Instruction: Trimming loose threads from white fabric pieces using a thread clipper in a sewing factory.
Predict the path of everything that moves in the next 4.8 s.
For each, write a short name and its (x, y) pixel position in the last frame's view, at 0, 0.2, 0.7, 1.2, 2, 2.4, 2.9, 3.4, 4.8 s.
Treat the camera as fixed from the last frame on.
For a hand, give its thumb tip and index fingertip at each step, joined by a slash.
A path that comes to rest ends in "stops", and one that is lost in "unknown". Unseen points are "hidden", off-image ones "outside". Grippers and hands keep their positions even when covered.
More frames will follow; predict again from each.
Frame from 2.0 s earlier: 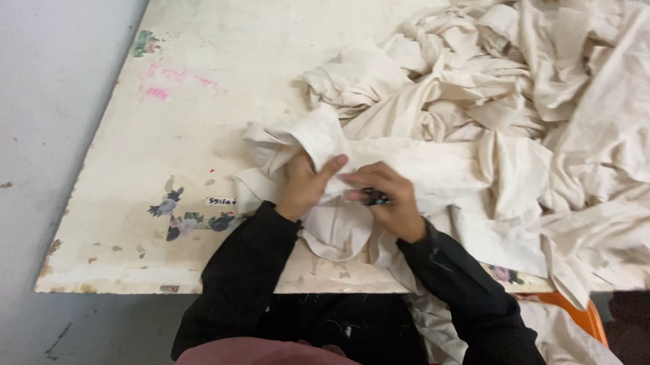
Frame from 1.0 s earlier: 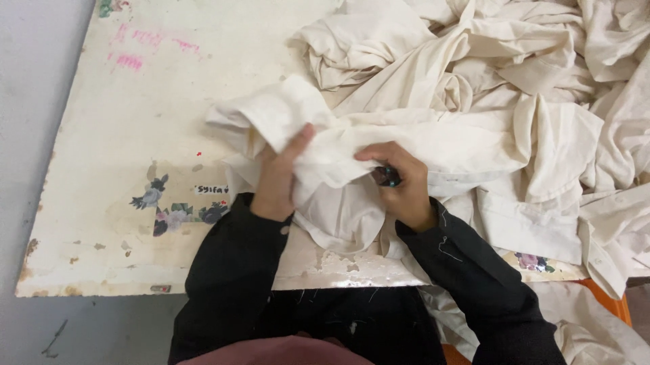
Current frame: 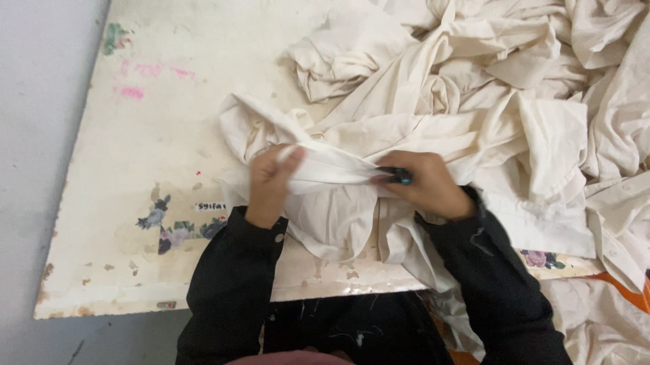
black thread clipper: (395, 175) (447, 161) (472, 149) (569, 140) (541, 137) (551, 134) (542, 145) (522, 141) (450, 180)
white button-up shirt: (381, 172) (386, 174) (401, 173) (397, 171) (400, 168) (394, 170) (415, 175) (414, 173) (375, 175)
left hand: (306, 153)/(306, 155) (277, 141)/(284, 161) (273, 148)/(280, 166) (203, 139)/(208, 160) (399, 158)/(397, 151) (372, 142)/(368, 149) (418, 155)/(413, 124) (469, 162)/(462, 165) (305, 224)/(302, 181)
right hand: (376, 185)/(375, 164) (417, 164)/(417, 169) (467, 131)/(458, 129) (566, 115)/(561, 111) (521, 129)/(532, 111) (516, 132)/(523, 124) (506, 139)/(509, 145) (493, 132)/(487, 133) (448, 180)/(449, 162)

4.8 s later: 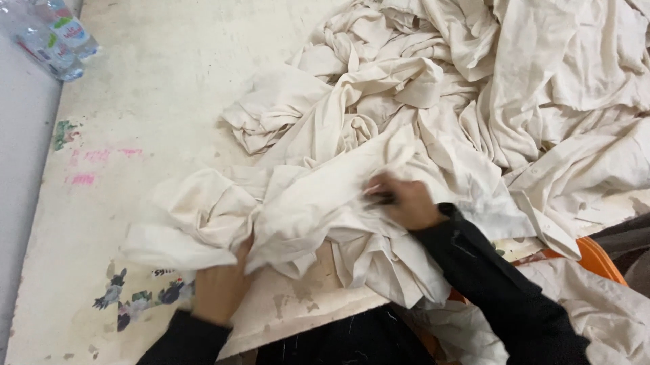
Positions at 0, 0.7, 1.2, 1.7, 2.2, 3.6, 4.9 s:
black thread clipper: (381, 198) (347, 94) (475, 88) (390, 146) (298, 209) (311, 217) (331, 188)
white button-up shirt: (315, 208) (302, 104) (316, 123) (323, 167) (331, 211) (323, 202) (313, 203)
left hand: (262, 268)/(250, 228) (238, 139)/(206, 115) (160, 184)/(161, 186) (245, 306)/(231, 278) (263, 204)/(258, 191) (273, 197)/(282, 196) (270, 202)/(277, 209)
right hand: (380, 198)/(375, 183) (350, 96)/(339, 80) (456, 74)/(473, 78) unknown

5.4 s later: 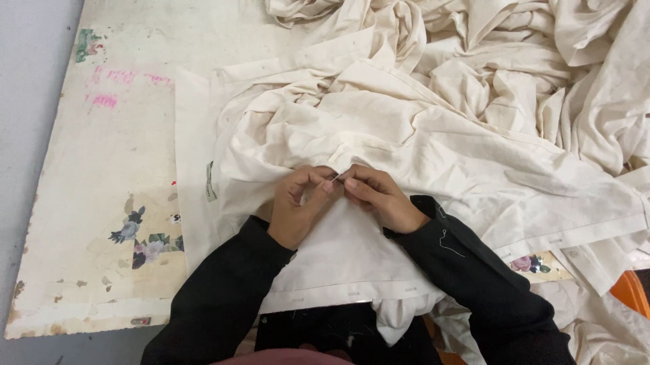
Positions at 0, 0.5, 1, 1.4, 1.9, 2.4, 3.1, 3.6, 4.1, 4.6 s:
black thread clipper: (391, 170) (382, 169) (373, 169) (392, 157) (328, 215) (334, 211) (356, 224) (356, 226) (354, 223) (373, 228)
white button-up shirt: (381, 182) (382, 182) (386, 185) (385, 184) (380, 180) (382, 182) (382, 185) (395, 189) (408, 180) (401, 183)
left hand: (330, 179)/(329, 189) (335, 185)/(332, 195) (325, 173)/(298, 127) (272, 152)/(274, 146) (253, 133)/(275, 119) (289, 165)/(286, 162) (308, 188)/(299, 182) (300, 193)/(299, 190) (253, 162)/(260, 168) (140, 159)/(125, 166)
right hand: (347, 176)/(336, 186) (349, 176)/(344, 180) (351, 171)/(350, 168) (379, 143)/(369, 153) (314, 221)/(311, 189) (335, 219)/(318, 197) (332, 212)/(331, 210) (328, 211)/(335, 209) (327, 208)/(323, 203) (352, 211)/(333, 194)

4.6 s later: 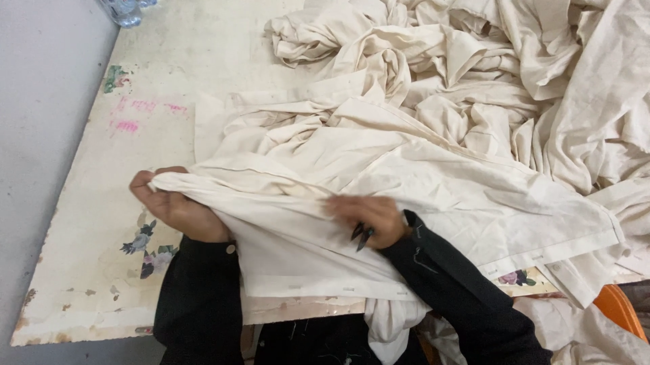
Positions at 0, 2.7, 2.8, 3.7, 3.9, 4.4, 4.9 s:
black thread clipper: (362, 235) hidden hidden (372, 188) (374, 219) (354, 251) (323, 278)
white button-up shirt: (386, 198) (426, 200) (424, 199) (407, 194) (402, 200) (402, 200) (396, 202)
left hand: (163, 176)/(150, 181) (222, 200)/(209, 180) (238, 187)/(226, 166) (255, 140)/(271, 141) (232, 138)/(256, 140) (302, 180)/(284, 159) (238, 156)/(229, 141)

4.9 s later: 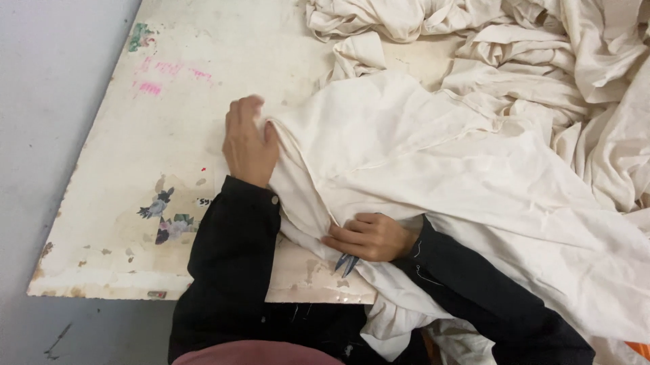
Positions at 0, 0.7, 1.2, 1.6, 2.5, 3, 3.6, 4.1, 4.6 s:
black thread clipper: (346, 263) (397, 225) (397, 208) (404, 182) (387, 190) (404, 187) (403, 181) (376, 183) (395, 187)
left hand: (267, 127)/(260, 110) (363, 174)/(358, 178) (363, 174)/(359, 185) (349, 165)/(351, 180) (348, 167)/(351, 180) (372, 184)/(364, 180) (353, 168)/(356, 183) (361, 179)/(366, 189) (359, 176)/(361, 175)
right hand: (333, 243)/(326, 242) (369, 208)/(368, 200) (376, 187)/(373, 191) (389, 198)/(399, 168) (382, 191)/(387, 184) (379, 177)/(379, 177) (382, 179)/(394, 163) (376, 186)/(376, 175) (380, 184)/(389, 170)

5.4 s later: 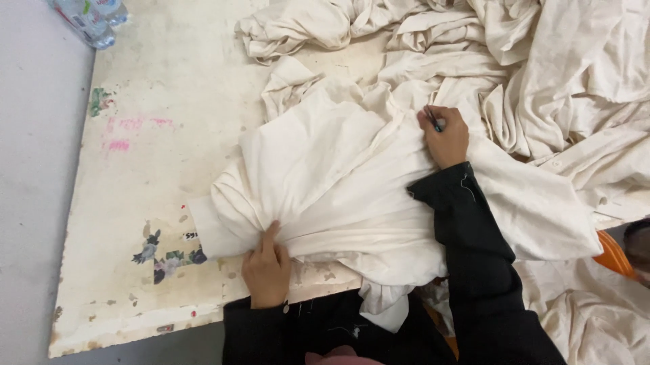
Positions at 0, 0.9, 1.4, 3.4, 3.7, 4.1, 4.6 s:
black thread clipper: (434, 120) (514, 187) (477, 173) (373, 179) (354, 166) (415, 181) (520, 78)
white button-up shirt: (386, 193) (380, 200) (377, 201) (352, 218) (292, 201) (360, 213) (350, 140)
left hand: (275, 243)/(278, 224) (285, 255)/(298, 240) (245, 231)/(211, 217) unknown
right hand: (421, 111)/(428, 108) (498, 159)/(499, 155) (465, 168)/(467, 166) (363, 179)/(359, 167) (374, 179)/(362, 172) (394, 197)/(389, 183) (503, 67)/(496, 64)

